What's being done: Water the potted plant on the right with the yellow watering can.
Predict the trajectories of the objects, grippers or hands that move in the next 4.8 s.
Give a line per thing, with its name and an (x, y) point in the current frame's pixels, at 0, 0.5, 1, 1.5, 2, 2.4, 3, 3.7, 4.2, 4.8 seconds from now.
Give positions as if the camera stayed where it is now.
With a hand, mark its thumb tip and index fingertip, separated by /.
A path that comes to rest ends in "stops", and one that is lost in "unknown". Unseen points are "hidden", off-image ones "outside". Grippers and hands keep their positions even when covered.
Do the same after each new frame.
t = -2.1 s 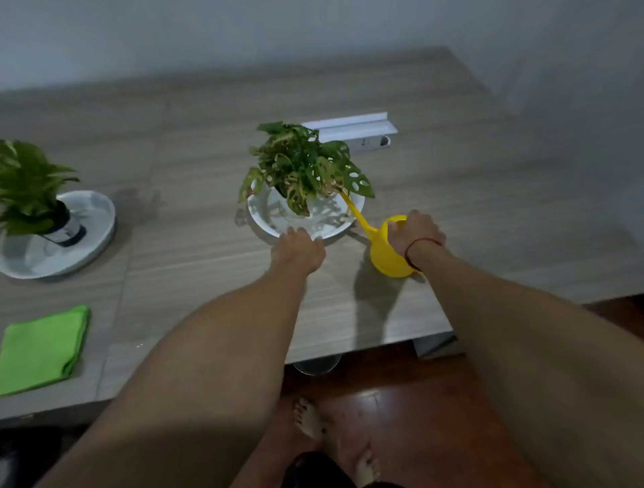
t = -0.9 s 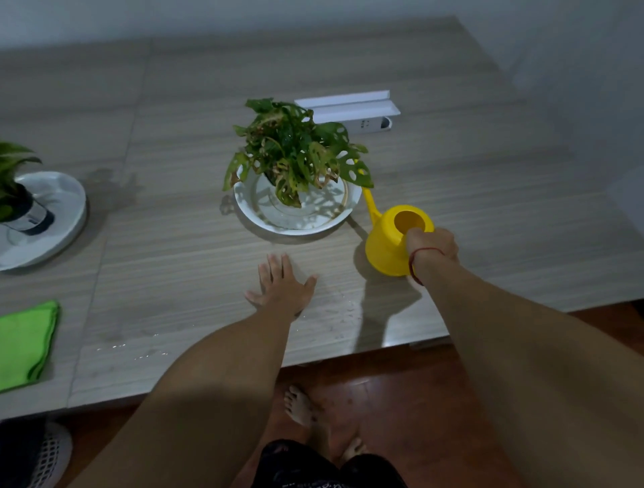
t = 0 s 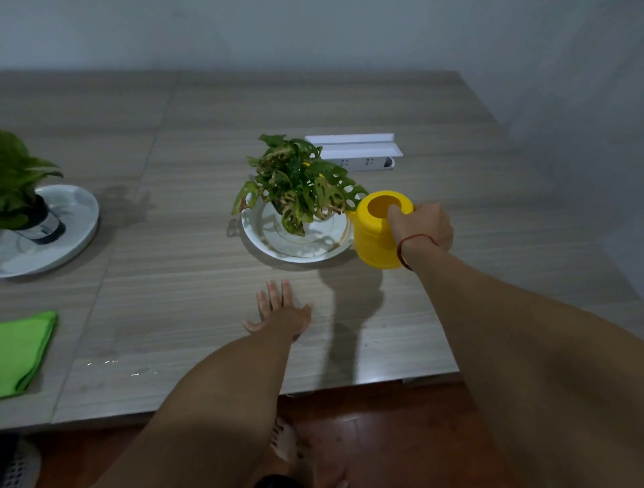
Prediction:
yellow watering can: (381, 230) (400, 208) (392, 205) (397, 201) (405, 200) (395, 209) (393, 204) (395, 198) (398, 206) (397, 211)
left hand: (312, 303)/(284, 282) (309, 309)/(281, 288) (310, 313)/(283, 289) (309, 317)/(283, 291) (309, 318)/(283, 291) (309, 319)/(283, 292) (308, 320)/(283, 291) (310, 319)/(283, 292) (320, 319)/(284, 292) (323, 319)/(288, 292)
right hand: (394, 207)/(402, 221) (412, 178)/(424, 191) (400, 176)/(414, 181) (406, 169)/(422, 174) (415, 170)/(430, 171) (404, 177)/(419, 178) (402, 170)/(418, 172) (406, 164)/(422, 165) (411, 170)/(429, 175) (409, 176)/(425, 181)

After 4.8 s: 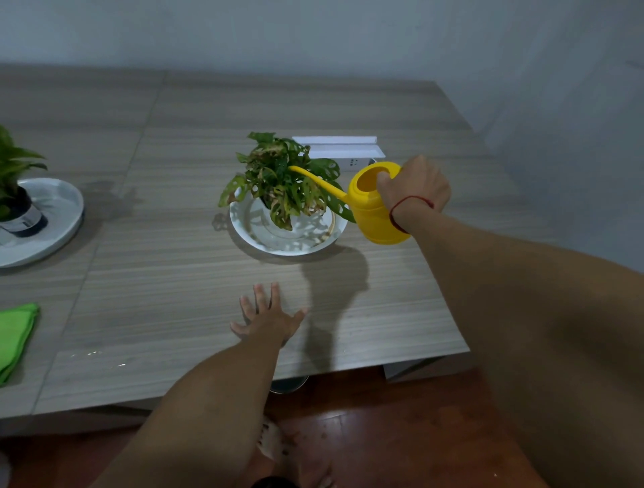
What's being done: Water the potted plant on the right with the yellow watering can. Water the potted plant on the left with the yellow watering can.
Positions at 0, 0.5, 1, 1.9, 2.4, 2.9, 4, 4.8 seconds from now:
yellow watering can: (378, 203) (378, 207) (386, 212) (383, 200) (379, 197) (352, 259) (97, 194) (85, 165)
left hand: (309, 309)/(275, 284) (310, 309)/(275, 283) (309, 311)/(275, 284) (310, 310)/(275, 285) (310, 310)/(275, 283) (292, 302)/(263, 283) (100, 256)/(67, 255) (111, 258)/(84, 259)
right hand: (389, 171)/(403, 176) (389, 174)/(403, 175) (395, 179)/(413, 177) (394, 166)/(406, 164) (390, 164)/(404, 162) (369, 235)/(373, 251) (95, 164)/(108, 173) (75, 139)/(97, 149)

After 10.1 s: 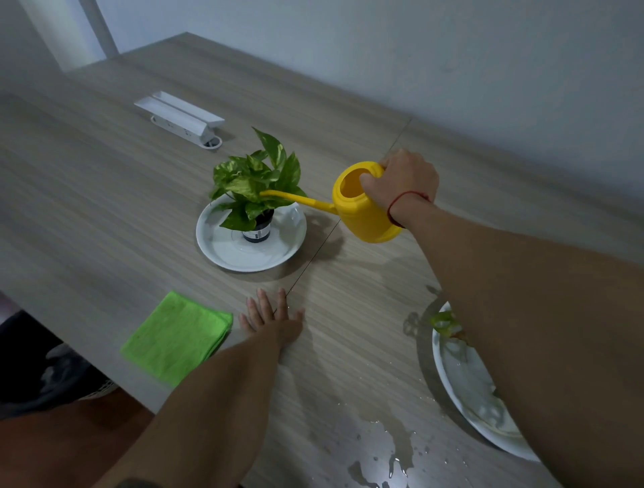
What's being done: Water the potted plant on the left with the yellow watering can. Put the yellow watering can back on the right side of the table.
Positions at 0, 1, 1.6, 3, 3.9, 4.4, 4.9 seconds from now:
yellow watering can: (365, 203) (361, 199) (354, 244) outside outside outside outside
left hand: (302, 307)/(280, 290) (300, 307)/(278, 290) (304, 305)/(280, 287) outside outside (396, 486)/(368, 427) (151, 386)/(138, 352)
right hand: (366, 174)/(379, 174) (361, 167)/(376, 163) (368, 220)/(374, 233) outside outside outside (214, 419)/(244, 387)

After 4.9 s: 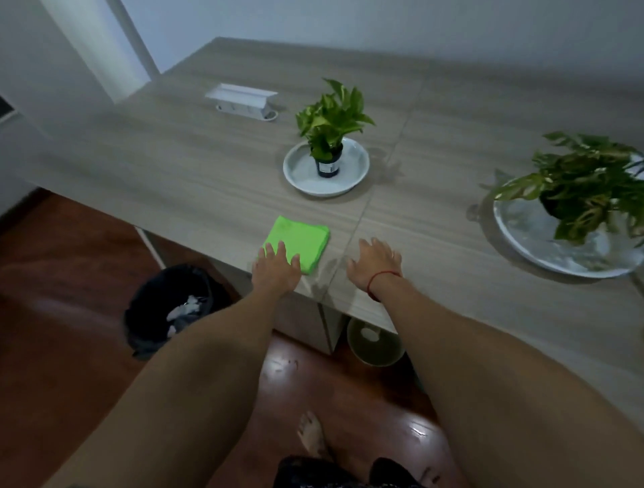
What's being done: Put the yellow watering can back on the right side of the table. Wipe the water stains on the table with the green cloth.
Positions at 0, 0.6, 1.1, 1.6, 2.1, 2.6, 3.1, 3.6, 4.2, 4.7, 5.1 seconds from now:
folded green cloth: (297, 244) (297, 248) (354, 267) (363, 273) (353, 270) (351, 274) (417, 289) (439, 302) (445, 309) (469, 290) (512, 333)
left hand: (296, 254)/(278, 240) (276, 241)/(268, 231) (334, 253)/(330, 250) (310, 238)/(302, 224) (306, 237)/(301, 223) (306, 236)/(302, 223) (307, 236)/(302, 222) (357, 252)/(351, 237) (377, 260)/(370, 244) (405, 267)/(398, 251) (432, 273)/(422, 256)
right hand: (349, 256)/(361, 243) (302, 244)/(320, 245) (367, 256)/(378, 262) (340, 257)/(351, 241) (330, 257)/(339, 244) (327, 260)/(340, 247) (393, 269)/(406, 257) (417, 290)/(423, 274) (425, 299)/(430, 285) (451, 276)/(462, 259) (492, 319)/(499, 300)

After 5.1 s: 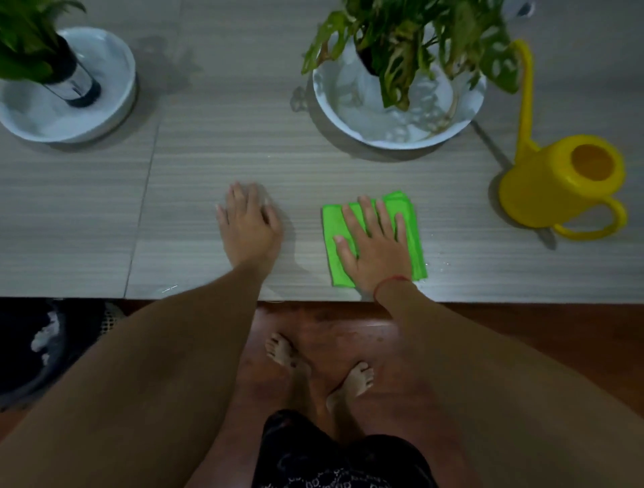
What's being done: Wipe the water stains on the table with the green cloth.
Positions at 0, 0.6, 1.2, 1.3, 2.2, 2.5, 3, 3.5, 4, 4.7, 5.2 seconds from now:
folded green cloth: (373, 240) (389, 248) (408, 250) (454, 254) (420, 231) (407, 245) (412, 210) (369, 202) (325, 191) (272, 188) (267, 136)
left hand: (262, 205)/(248, 186) (283, 207)/(269, 183) (313, 199)/(299, 176) (314, 198)/(299, 175) (301, 192)/(287, 171) (277, 176)/(259, 157) (279, 177)/(262, 158) (255, 166)/(246, 150) (223, 163)/(215, 143) (183, 175)/(177, 158) (185, 173)/(177, 156)
right hand: (341, 239)/(349, 209) (359, 246)/(363, 219) (378, 246)/(390, 218) (422, 240)/(438, 218) (391, 215)/(411, 190) (376, 239)/(390, 212) (384, 193)/(406, 172) (343, 189)/(355, 168) (300, 188)/(300, 171) (246, 186)/(250, 170) (237, 130)/(250, 110)

